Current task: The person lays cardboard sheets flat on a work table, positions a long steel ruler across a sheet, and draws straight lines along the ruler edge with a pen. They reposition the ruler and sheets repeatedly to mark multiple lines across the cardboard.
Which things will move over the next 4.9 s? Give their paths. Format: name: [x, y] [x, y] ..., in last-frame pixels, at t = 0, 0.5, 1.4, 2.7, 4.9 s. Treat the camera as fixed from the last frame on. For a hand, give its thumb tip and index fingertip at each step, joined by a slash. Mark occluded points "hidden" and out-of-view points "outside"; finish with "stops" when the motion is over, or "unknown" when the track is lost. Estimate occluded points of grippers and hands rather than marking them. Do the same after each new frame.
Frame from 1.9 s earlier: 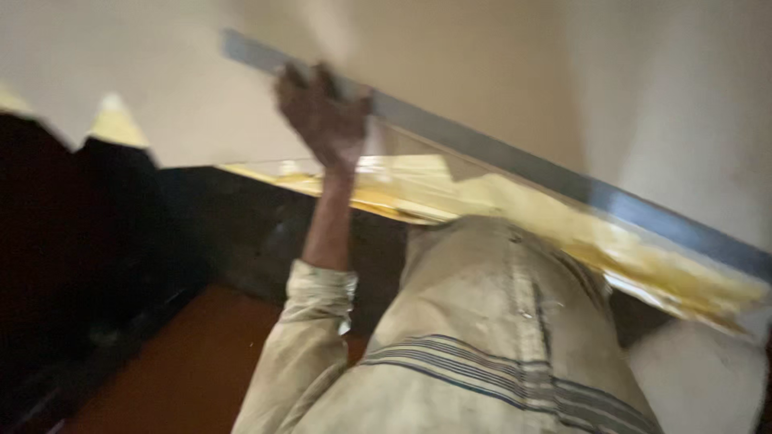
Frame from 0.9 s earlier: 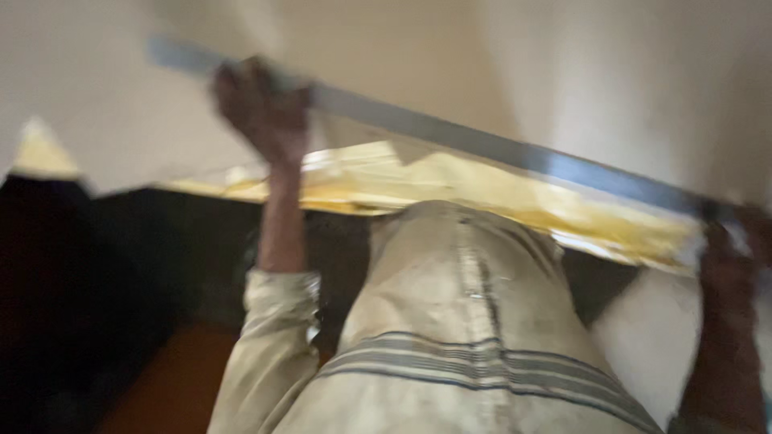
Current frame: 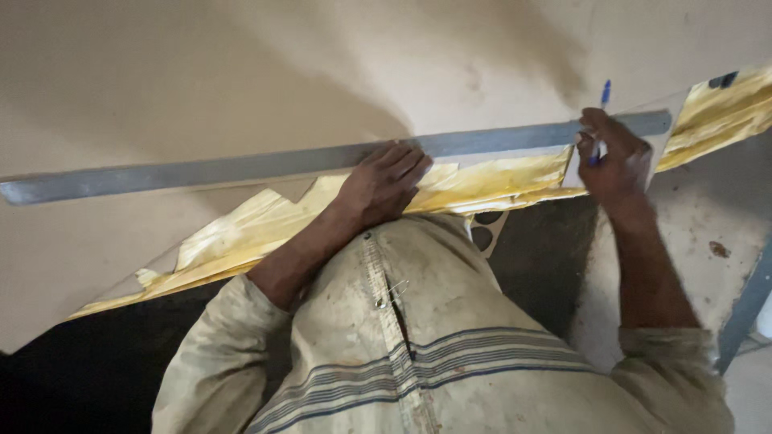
long steel ruler: [341, 157] [348, 151] [337, 155] [340, 102] outside
blue ballpoint pen: [601, 121] [498, 124] [569, 110] [564, 45] hidden
long rectangular cardboard sheet: [344, 72] [344, 72] [334, 59] [288, 12] outside
left hand: [412, 192]/[428, 161] [414, 189]/[426, 157] [261, 197]/[237, 184] [115, 145]/[128, 152] [237, 130]/[205, 121]
right hand: [580, 133]/[584, 116] [493, 125]/[490, 121] [553, 156]/[557, 129] [526, 110]/[536, 51] [355, 89]/[357, 73]

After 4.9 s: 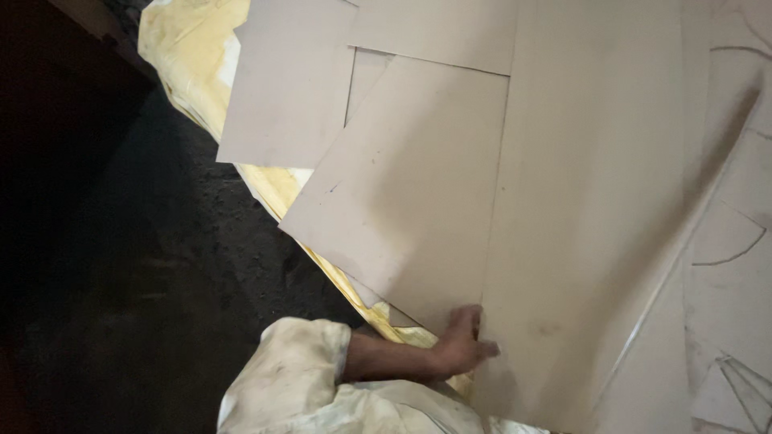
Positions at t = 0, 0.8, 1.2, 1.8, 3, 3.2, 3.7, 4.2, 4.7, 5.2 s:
long steel ruler: [649, 309] [656, 323] [655, 302] [670, 313] [683, 313] [683, 315] stops
long rectangular cardboard sheet: [591, 181] [565, 196] [560, 183] [590, 154] [579, 141] [579, 141] [581, 143] [577, 145] [581, 146] [588, 145]
left hand: [498, 349]/[481, 314] [460, 305]/[456, 312] [459, 301]/[455, 309] [464, 300]/[460, 307] [454, 295]/[444, 295] [457, 298]/[446, 297] stops
right hand: [553, 412]/[560, 405] outside outside outside outside stops

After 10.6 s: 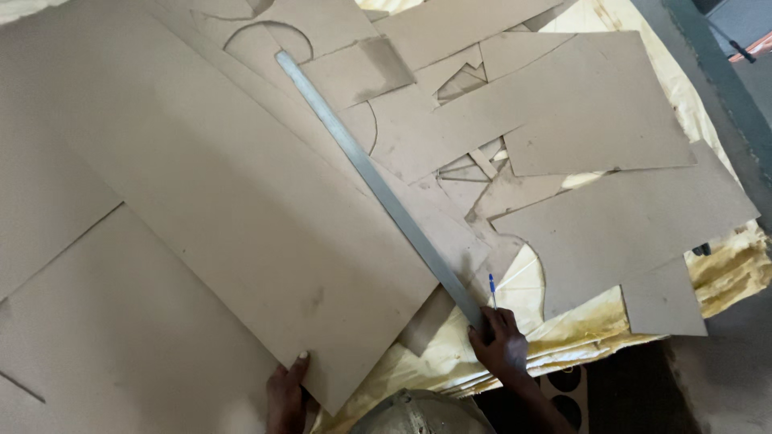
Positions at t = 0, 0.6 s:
long steel ruler: [382, 193] [412, 256]
blue ballpoint pen: [493, 295] [528, 392]
long rectangular cardboard sheet: [223, 183] [257, 232]
left hand: [303, 353]/[308, 359] [283, 381]/[292, 379]
right hand: [472, 329]/[483, 309] [504, 420]/[515, 405]

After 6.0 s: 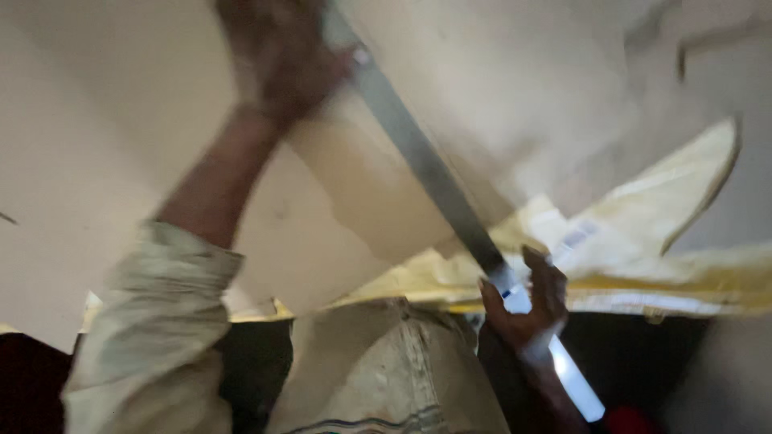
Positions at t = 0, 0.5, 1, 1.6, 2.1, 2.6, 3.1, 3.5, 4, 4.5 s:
long steel ruler: [449, 199] [420, 135] [401, 99] [406, 101] [405, 105] [427, 167] [453, 211] [471, 196] [436, 182] [509, 209]
blue ballpoint pen: hidden outside outside outside outside [581, 182] [588, 307] [570, 279] [521, 247] [619, 275]
long rectangular cardboard sheet: [302, 133] [302, 133] [302, 133] [302, 133] [302, 133] [302, 133] [302, 133] [180, 71] [182, 17] [352, 52]
right hand: [489, 278]/[525, 248] outside outside outside outside [559, 178]/[579, 170] [560, 306]/[572, 297] [534, 281]/[554, 266] [482, 257]/[507, 236] [592, 283]/[607, 268]

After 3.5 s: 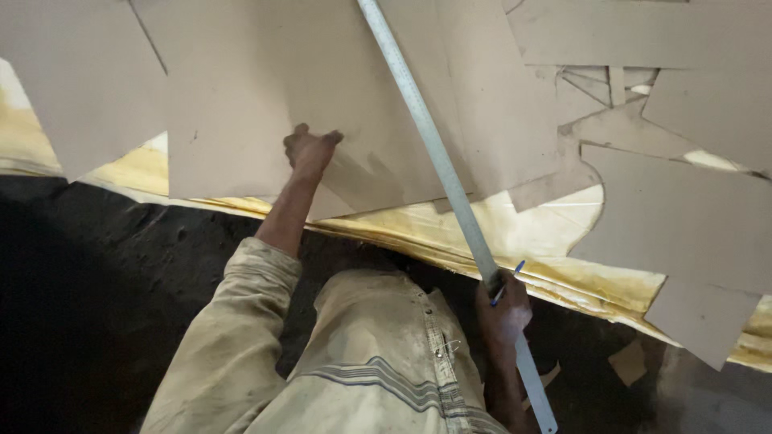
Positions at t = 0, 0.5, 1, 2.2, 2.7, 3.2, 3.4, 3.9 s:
long steel ruler: [461, 205] [439, 197] [477, 236] [546, 256] [544, 269] [515, 265] stops
blue ballpoint pen: [507, 285] [477, 264] [537, 301] [697, 372] [610, 328] [565, 315] [574, 307] [583, 314]
long rectangular cardboard sheet: [350, 60] [377, 39] [434, 96] [499, 236] stops
left hand: [340, 134]/[300, 126] [336, 108]/[305, 115] [456, 221]/[457, 237] [455, 175]/[449, 141] [423, 175]/[426, 145] [413, 169]/[412, 152] [416, 167]/[413, 154] [420, 167]/[415, 158]
right hand: [482, 282]/[498, 272] [449, 265]/[470, 254] [519, 306]/[530, 293] [646, 356]/[663, 355] [585, 333]/[593, 321] [555, 300]/[562, 292] [557, 300]/[565, 292] [558, 304]/[569, 300]

